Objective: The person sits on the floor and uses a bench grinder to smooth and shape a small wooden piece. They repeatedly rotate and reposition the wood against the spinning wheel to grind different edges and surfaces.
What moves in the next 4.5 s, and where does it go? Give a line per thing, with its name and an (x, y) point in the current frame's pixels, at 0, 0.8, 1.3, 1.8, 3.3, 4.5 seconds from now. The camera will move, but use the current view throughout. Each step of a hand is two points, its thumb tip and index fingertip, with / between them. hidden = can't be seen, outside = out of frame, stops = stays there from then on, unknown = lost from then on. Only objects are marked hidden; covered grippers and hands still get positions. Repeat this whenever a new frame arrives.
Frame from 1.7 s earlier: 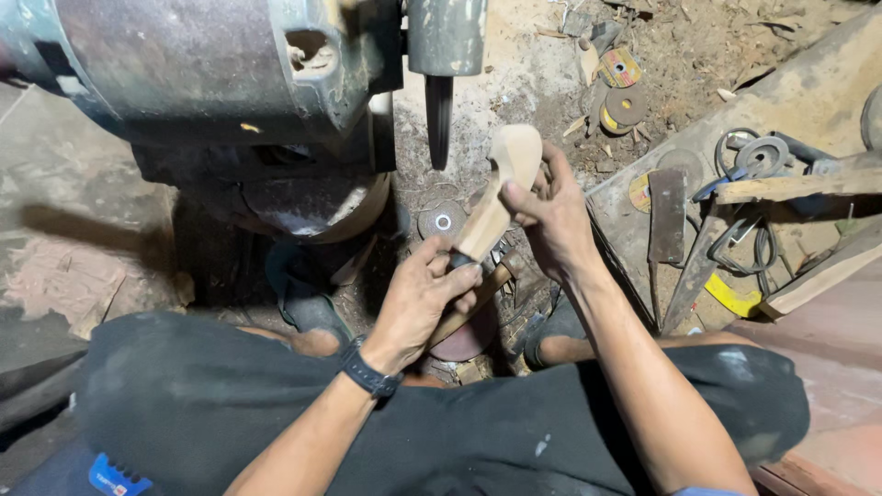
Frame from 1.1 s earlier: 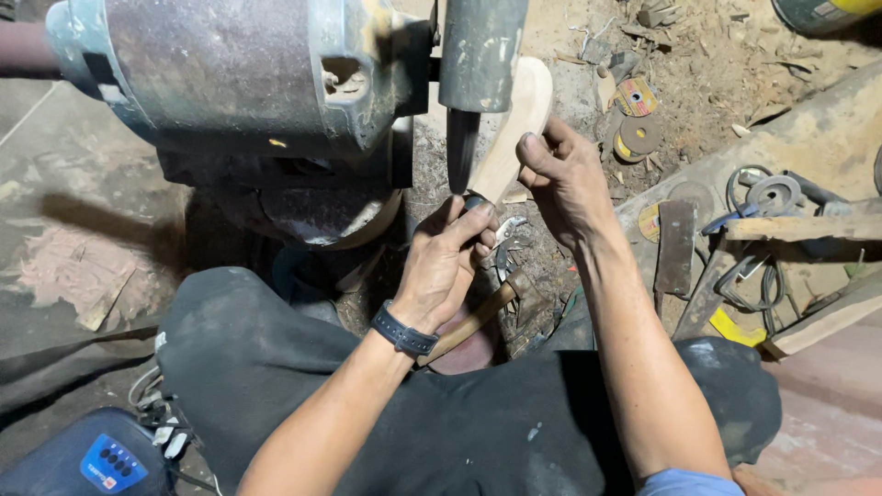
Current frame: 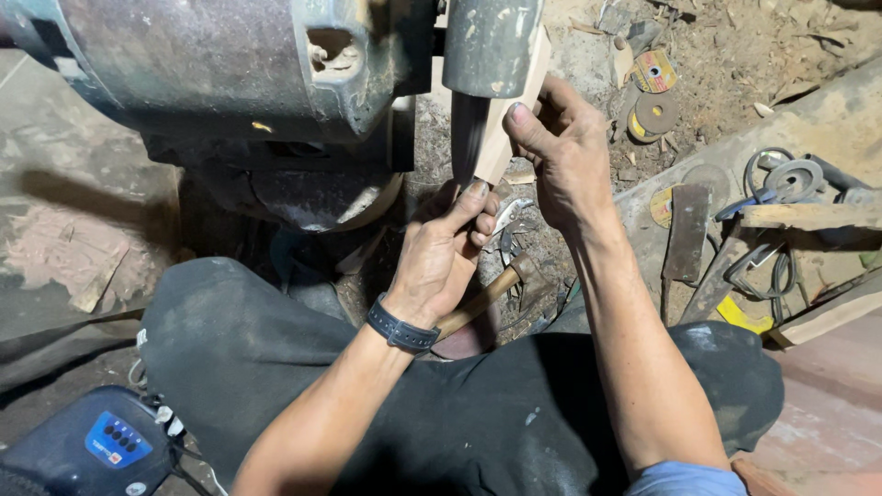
curved wooden handle with black ferrule: (506, 123) (498, 150) (488, 176) (483, 198) (503, 165) (469, 218)
left hand: (476, 191)/(490, 191) (463, 224)/(482, 230) (447, 250)/(456, 259) (435, 266)/(447, 266) (455, 234)/(467, 235) (419, 275)/(432, 278)
right hand: (512, 114)/(515, 77) (496, 159)/(502, 122) (483, 198)/(494, 164) (473, 223)/(487, 193) (494, 187)/(521, 104) (450, 245)/(499, 168)

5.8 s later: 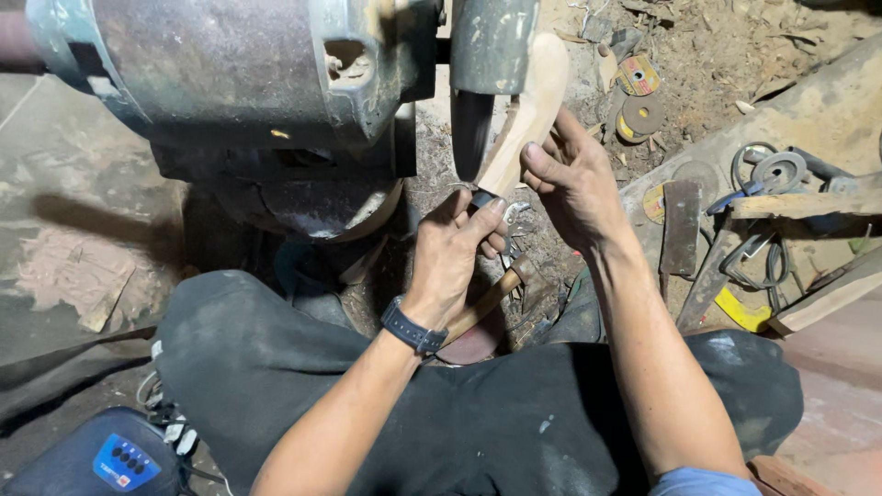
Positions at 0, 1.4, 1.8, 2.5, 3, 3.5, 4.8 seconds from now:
curved wooden handle with black ferrule: (526, 123) (500, 150) (497, 170) (491, 192) (488, 208) (505, 196) (484, 203)
left hand: (496, 207)/(497, 209) (474, 225)/(482, 252) (458, 240)/(465, 253) (447, 254)/(452, 265) (442, 274)/(445, 282) (484, 244)/(484, 236) (450, 240)/(460, 247)
right hand: (530, 152)/(535, 104) (498, 170)/(502, 128) (487, 195)/(494, 152) (482, 218)/(486, 186) (481, 235)/(492, 187) (524, 175)/(522, 132) (500, 191)/(506, 148)

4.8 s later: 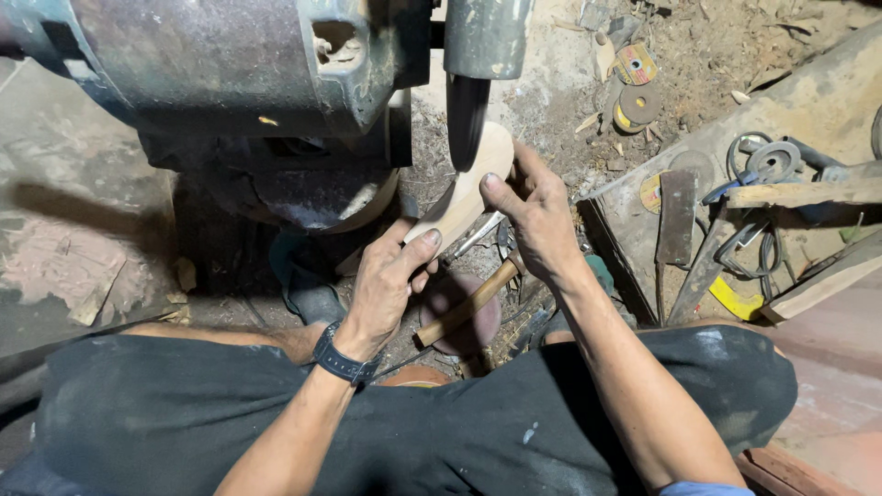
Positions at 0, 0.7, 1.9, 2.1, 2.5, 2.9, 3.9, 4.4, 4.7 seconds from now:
curved wooden handle with black ferrule: (467, 194) (476, 180) (453, 209) (456, 216) (480, 184) (482, 170) (467, 195) (475, 209) (478, 222)
left hand: (431, 233)/(443, 240) (451, 230)/(453, 239) (416, 241)/(428, 248) (430, 263)/(423, 240) (458, 230)/(463, 236) (454, 213)/(463, 221) (432, 233)/(442, 240) (428, 239)/(414, 204) (433, 242)/(422, 207)
right hand: (483, 181)/(491, 136) (498, 164)/(494, 125) (474, 200)/(480, 160) (486, 210)/(481, 169) (500, 165)/(498, 125) (498, 153)/(500, 115) (483, 188)/(487, 148) (524, 219)/(523, 181) (566, 198)/(519, 195)

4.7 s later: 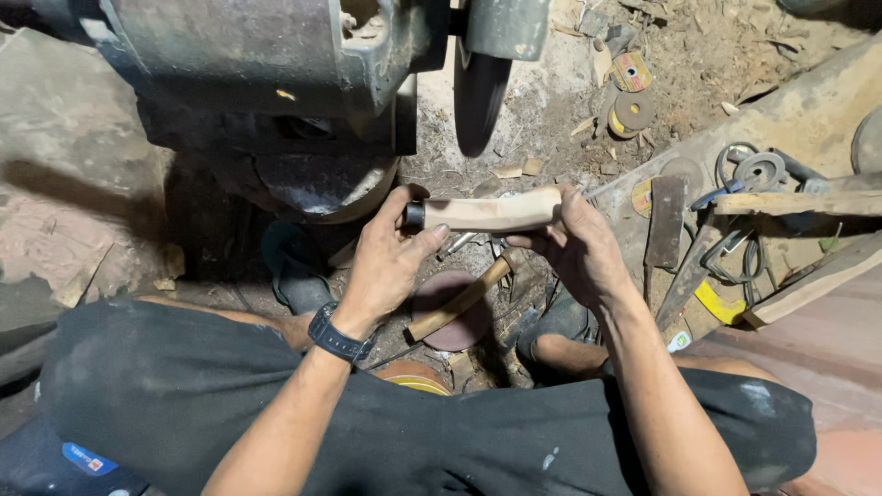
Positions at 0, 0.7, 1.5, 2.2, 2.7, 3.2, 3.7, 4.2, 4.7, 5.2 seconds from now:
curved wooden handle with black ferrule: (488, 214) (550, 161) (542, 101) (522, 100) (521, 102) (512, 113) (498, 131) (500, 146) (491, 164) (491, 202)
left hand: (443, 232)/(432, 197) (514, 228)/(514, 203) (509, 192)/(507, 194) (500, 167)/(505, 183) (496, 171)/(504, 181) (485, 191)/(495, 209) (469, 207)/(474, 224) (461, 221)/(467, 234) (443, 229)/(448, 241) (451, 268)/(457, 261)
right hand: (577, 192)/(527, 190) (566, 158)/(578, 109) (561, 115)/(551, 71) (526, 94)/(521, 64) (524, 94)/(520, 63) (509, 117)/(504, 90) (496, 143)/(493, 118) (496, 168)/(498, 137) (485, 184)/(490, 154) (492, 223)/(494, 185)

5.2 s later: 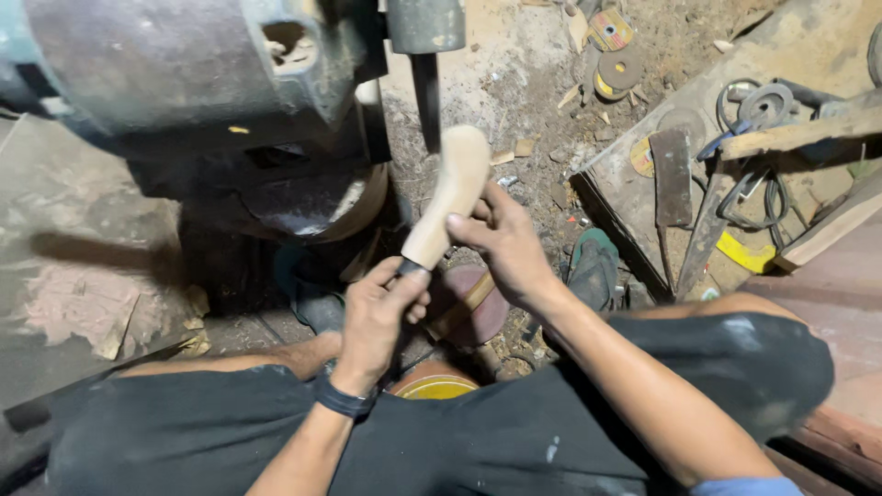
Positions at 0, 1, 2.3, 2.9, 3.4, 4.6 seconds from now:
curved wooden handle with black ferrule: (451, 200) (494, 184) (458, 83) (451, 137) (478, 173) (440, 108)
left hand: (420, 272)/(428, 264) (473, 264)/(460, 251) (440, 177)/(456, 186) (415, 219)/(424, 228) (446, 255)/(463, 255) (461, 184)/(464, 194)
right hand: (452, 222)/(452, 182) (509, 195)/(492, 152) (460, 102)/(456, 60) (446, 156)/(445, 123) (499, 158)/(494, 132) (451, 78)/(437, 50)

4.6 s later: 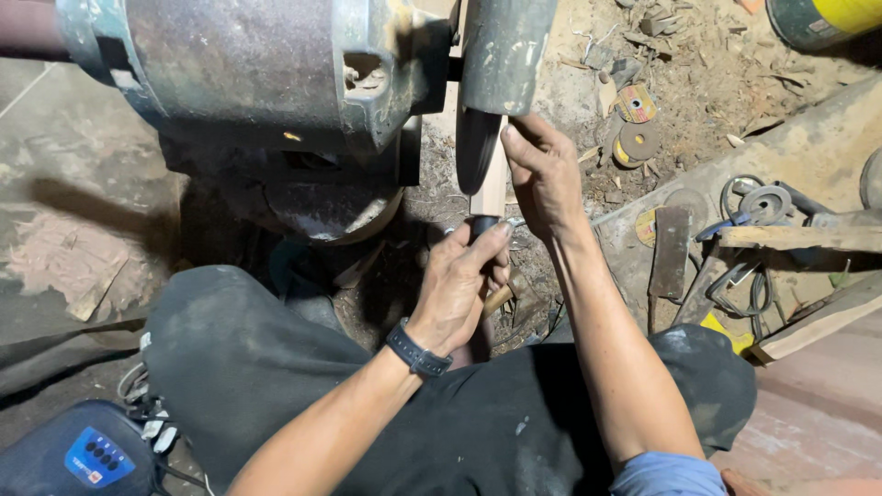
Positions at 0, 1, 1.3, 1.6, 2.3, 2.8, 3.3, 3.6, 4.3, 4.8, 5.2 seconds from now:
curved wooden handle with black ferrule: (495, 158) (502, 138) (502, 139) (499, 144) (514, 241) (543, 249) (543, 232) (537, 235) (478, 287) (480, 285) (495, 309)
left hand: (503, 231)/(501, 240) (502, 188)/(501, 196) (503, 186)/(502, 197) (499, 208)/(503, 209) (506, 328)/(502, 317) (509, 320)/(494, 289) (504, 300)/(481, 261) (497, 302)/(479, 263) (457, 281)/(459, 261) (459, 277)/(463, 258) (472, 277)/(484, 269)
right hand: (509, 134)/(499, 105) (509, 105)/(506, 90) (512, 99)/(505, 85) (510, 115)/(504, 84) (545, 225)/(529, 171) (591, 247)/(573, 190) (581, 221)/(572, 181) (576, 227)/(573, 175) (479, 346)/(499, 312) (520, 282)/(499, 276) (509, 298)/(491, 261)

